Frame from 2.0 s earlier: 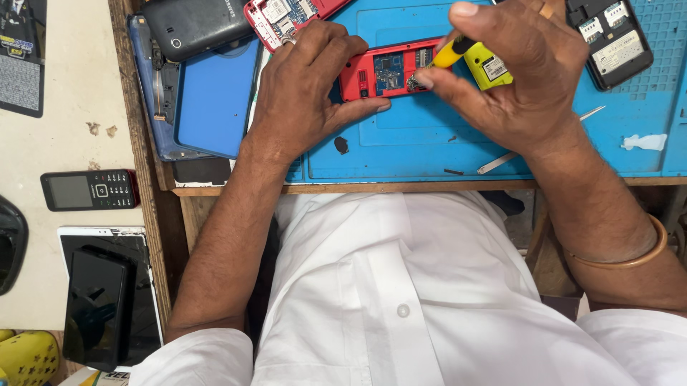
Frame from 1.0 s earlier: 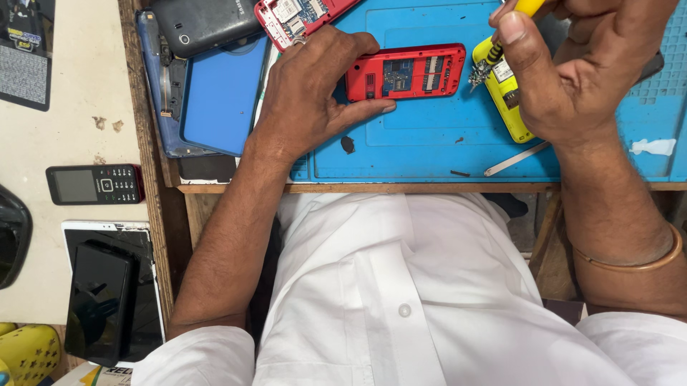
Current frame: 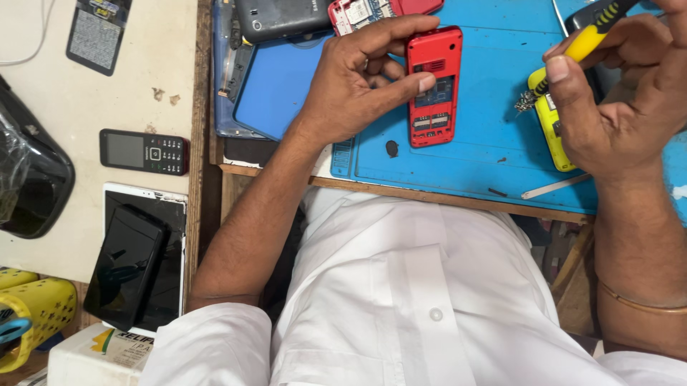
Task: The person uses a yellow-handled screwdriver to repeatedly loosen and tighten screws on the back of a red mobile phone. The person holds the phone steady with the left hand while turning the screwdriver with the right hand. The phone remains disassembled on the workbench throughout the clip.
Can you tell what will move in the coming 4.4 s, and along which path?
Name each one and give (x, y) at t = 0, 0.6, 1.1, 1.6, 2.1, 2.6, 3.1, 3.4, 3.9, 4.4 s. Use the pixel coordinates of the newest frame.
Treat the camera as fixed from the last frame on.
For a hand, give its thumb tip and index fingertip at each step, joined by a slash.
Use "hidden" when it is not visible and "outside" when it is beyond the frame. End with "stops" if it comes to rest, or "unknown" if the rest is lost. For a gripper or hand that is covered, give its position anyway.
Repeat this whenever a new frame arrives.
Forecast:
red phone with exposed blue circuit board: (434, 87) (436, 90) (434, 85) (436, 70) (444, 80) (461, 96) stops
yellow and black screwdriver: (581, 46) (586, 47) (550, 55) (549, 51) (583, 46) (588, 48) (535, 70) (528, 73) (522, 77) (518, 82)
left hand: (425, 81)/(430, 21) (429, 85)/(436, 26) (431, 78)/(434, 22) (422, 61)/(416, 12) (435, 110)/(431, 13) (446, 129)/(435, 59) (447, 132)/(436, 68) stops
right hand: (559, 64)/outside (561, 64)/outside (524, 71)/(584, 13) (524, 78)/(588, 20) (553, 73)/(651, 12) (553, 68)/(656, 7) (506, 97)/(594, 24) (496, 94)/(581, 29) (491, 97)/(561, 38) (488, 101)/(554, 44)

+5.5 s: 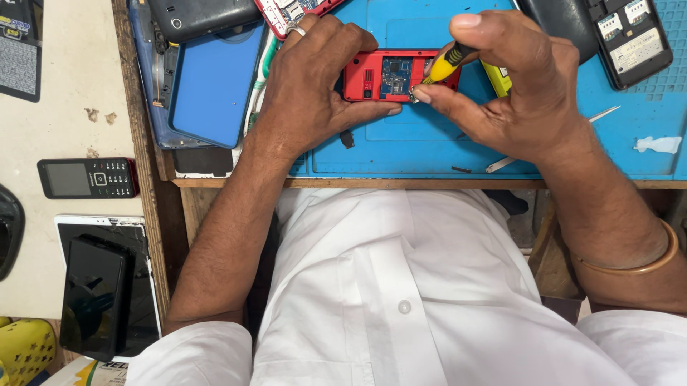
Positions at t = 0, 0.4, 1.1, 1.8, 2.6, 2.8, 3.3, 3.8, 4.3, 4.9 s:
yellow and black screwdriver: (442, 68) (438, 63) (436, 67) (468, 41) (509, 6) (486, 22) (451, 44) (448, 49) (443, 52) (430, 78)
right hand: (431, 95)/(471, 32) (424, 96)/(461, 37) (423, 97)/(463, 34) (460, 70)/(510, 4) (486, 31)/outside (476, 62)/outside (438, 74)/outside (438, 81)/(476, 7) (433, 81)/(465, 10) (414, 97)/(438, 62)

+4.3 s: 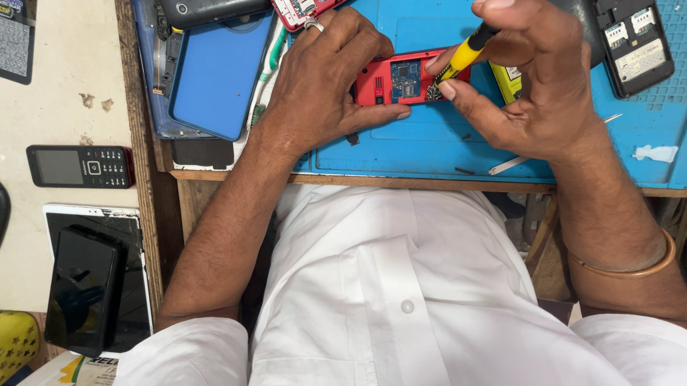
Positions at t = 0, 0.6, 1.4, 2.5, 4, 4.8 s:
red phone with exposed blue circuit board: (412, 78) (411, 78) (404, 81) (390, 82) (408, 80) (421, 63)
yellow and black screwdriver: (464, 56) (449, 81) (440, 81) (441, 67) (449, 63) (460, 67)
left hand: (404, 121)/(387, 58) (404, 119)/(385, 55) (399, 120)/(376, 57) (385, 118)/(359, 57) (398, 123)/(377, 58) (413, 110)/(399, 33)
right hand: (449, 84)/(492, 15) (429, 99)/(461, 66) (434, 95)/(449, 56) (422, 89)/(473, 37) (424, 99)/(452, 27) (443, 94)/(472, 42)

